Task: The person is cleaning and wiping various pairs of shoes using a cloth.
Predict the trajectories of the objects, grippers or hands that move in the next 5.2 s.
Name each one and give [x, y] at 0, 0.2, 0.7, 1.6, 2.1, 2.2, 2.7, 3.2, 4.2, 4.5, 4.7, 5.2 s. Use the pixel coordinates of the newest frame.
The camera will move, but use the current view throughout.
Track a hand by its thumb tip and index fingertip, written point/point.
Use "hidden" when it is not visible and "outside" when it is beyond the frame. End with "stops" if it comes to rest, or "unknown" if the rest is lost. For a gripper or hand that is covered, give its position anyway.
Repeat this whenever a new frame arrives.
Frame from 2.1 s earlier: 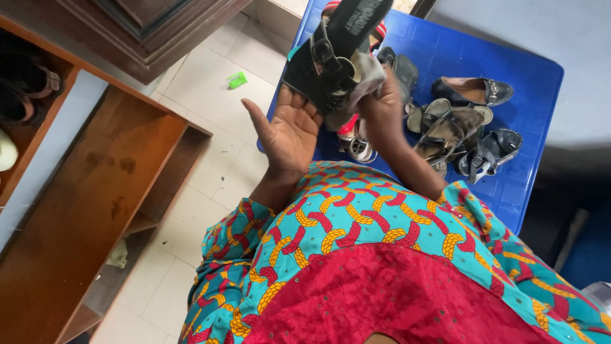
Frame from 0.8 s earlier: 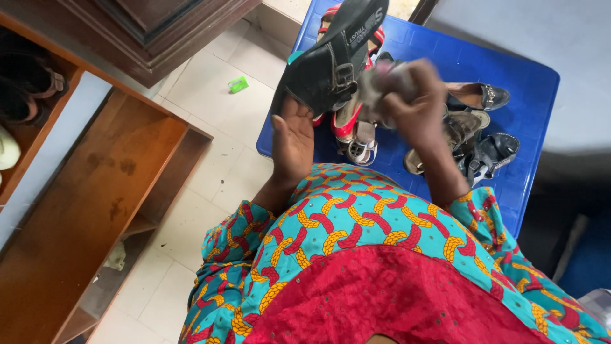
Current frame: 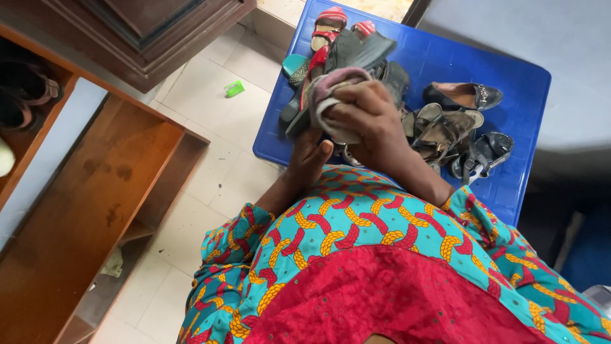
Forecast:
black buckled slide sandal: [348, 69] [338, 98] [350, 82] [333, 98] [320, 97] [316, 96] [293, 98] [262, 85] [268, 61] [255, 77] [270, 85] [285, 100]
grey and pink cloth: [332, 97] [369, 66] [321, 106] [393, 63] [388, 75] [386, 74] [366, 79] [322, 81] [272, 89] [276, 134] [278, 80] [301, 132]
left hand: [328, 144]/[340, 115] [340, 162]/[341, 121] [348, 160]/[345, 136] [333, 141]/[335, 112] [310, 127]/[310, 105] [306, 125]/[305, 104] [270, 120]/[269, 104] [235, 104]/[217, 86] [253, 110]/[268, 93] [238, 121]/[250, 99] [258, 126]/[266, 99] [294, 165]/[293, 132]
right hand: [338, 121]/[336, 104] [356, 80]/[362, 66] [326, 125]/[323, 105] [385, 64]/[396, 62] [375, 67]/[372, 60] [374, 65]/[372, 59] [366, 63]/[351, 67] [317, 76]/[304, 63] [286, 90]/[277, 75] [290, 142]/[282, 128] [303, 80]/[291, 63] [317, 139]/[305, 131]

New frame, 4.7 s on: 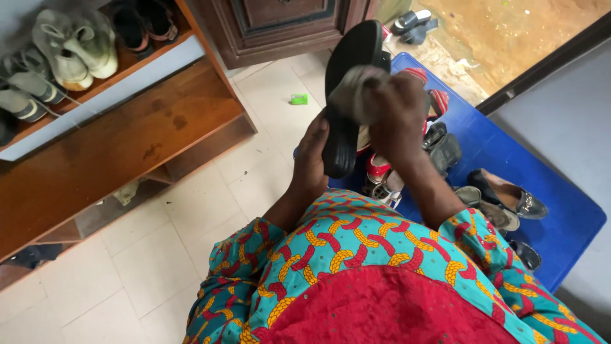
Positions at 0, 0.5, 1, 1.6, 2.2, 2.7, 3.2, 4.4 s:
black buckled slide sandal: [346, 96] [354, 110] [372, 142] [309, 128] [263, 122] [258, 114] [205, 125] [192, 147]
grey and pink cloth: [355, 94] [354, 140] [409, 75] [307, 179] [262, 177] [244, 152] [213, 191] [249, 218]
left hand: [321, 122]/[336, 106] [334, 166]/[348, 137] [339, 169]/[355, 151] [281, 159]/[299, 147] [237, 156]/[259, 143] [243, 159]/[251, 137] [194, 166]/[206, 149] [189, 191]/[219, 165]
right hand: [374, 103]/[372, 84] [364, 154]/[358, 140] [414, 76]/[425, 65] [324, 193]/[313, 175] [285, 186]/[268, 166] [258, 162]/[250, 148] [229, 196]/[218, 181] [265, 223]/[244, 223]

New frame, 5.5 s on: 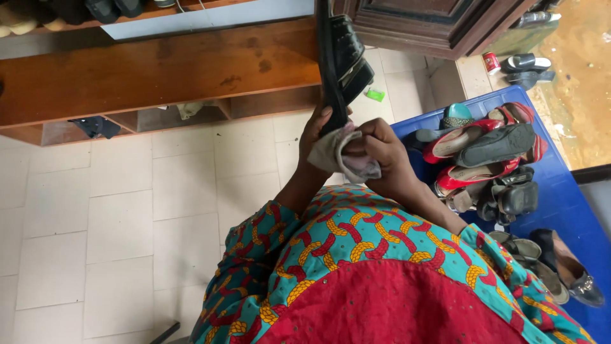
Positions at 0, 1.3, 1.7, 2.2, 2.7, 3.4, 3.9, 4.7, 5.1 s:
black buckled slide sandal: [336, 67] [348, 89] [354, 100] [375, 104] [360, 105] [337, 94] [311, 88] [298, 87] [325, 94]
grey and pink cloth: [342, 153] [414, 95] [407, 95] [419, 57] [422, 87] [381, 105] [339, 150] [344, 159] [360, 114]
left hand: [325, 110]/[340, 103] [332, 132]/[357, 129] [345, 145]/[350, 133] [359, 153]/[367, 134] [347, 150]/[352, 141] [334, 121]/[348, 119] [303, 106]/[323, 99] [290, 99]/[319, 78] [324, 118]/[336, 105]
right hand: [346, 167]/[348, 149] [411, 98]/[416, 88] [403, 98]/[408, 88] [403, 68]/[410, 54] [410, 84]/[407, 72] [373, 114]/[378, 99] [335, 169]/[329, 156] [338, 169]/[336, 158] [354, 140]/[353, 109]

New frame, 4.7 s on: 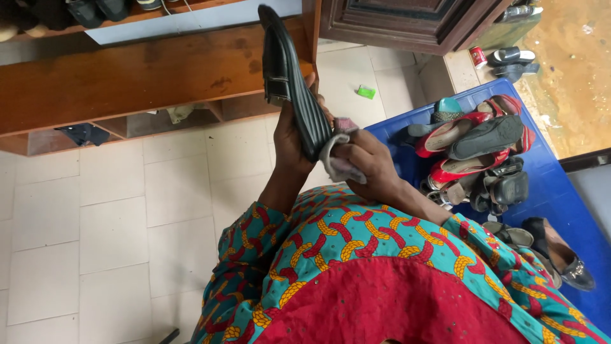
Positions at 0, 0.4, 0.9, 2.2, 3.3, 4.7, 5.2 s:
black buckled slide sandal: [291, 84] [318, 91] [329, 87] [363, 97] [342, 93] [453, 129] [458, 137]
grey and pink cloth: [340, 155] [355, 109] [349, 125] [412, 57] [378, 127] [486, 178] [491, 169]
left hand: [284, 97]/[312, 75] [318, 115]/[329, 102] [321, 113]/[342, 106] [349, 135]/[342, 103] [336, 129]/[334, 118] [443, 134]/[457, 139] [452, 145]/[465, 151]
right hand: [334, 165]/[332, 154] [350, 135]/[348, 104] [339, 137]/[339, 125] [405, 66]/[411, 49] [367, 128]/[371, 117] [482, 176]/[487, 173] [495, 177]/[513, 168]

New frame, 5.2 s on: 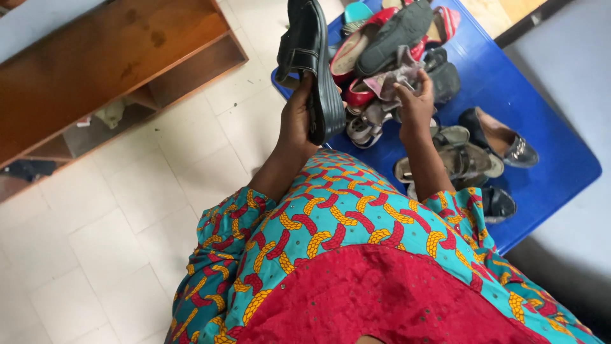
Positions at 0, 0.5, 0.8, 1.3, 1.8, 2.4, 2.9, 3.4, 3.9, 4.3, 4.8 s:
black buckled slide sandal: [309, 63] [275, 59] [248, 74] [195, 87] [127, 103] [18, 148] outside outside outside outside outside
left hand: [304, 75]/[326, 76] [291, 101]/[281, 82] [268, 113]/[250, 95] [218, 123]/[186, 98] [148, 138]/[104, 109] [64, 176]/[14, 156] [6, 191]/[7, 184] outside outside outside outside
right hand: [398, 87]/[417, 70] [284, 99]/[283, 33] [266, 98]/[235, 35] [218, 123]/[176, 67] [103, 98]/[143, 100] outside/[32, 142] [8, 205]/outside outside outside outside outside

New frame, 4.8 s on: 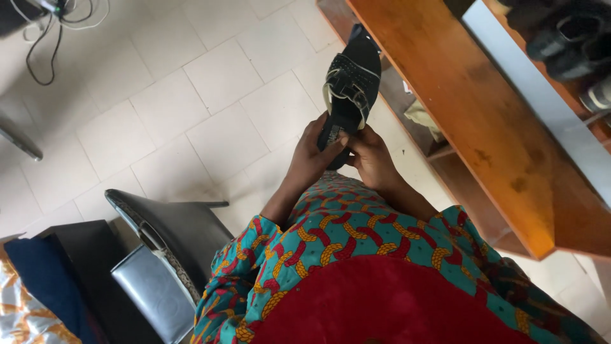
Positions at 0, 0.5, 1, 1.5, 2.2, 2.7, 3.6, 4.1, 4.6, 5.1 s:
black buckled slide sandal: [350, 94] [315, 1] outside outside outside outside outside outside outside outside
left hand: [345, 139]/[333, 111] [305, 49]/[294, 25] [129, 4]/outside outside outside outside outside outside outside outside
right hand: [345, 134]/[341, 123] [311, 33]/[307, 34] outside outside outside outside outside outside outside outside

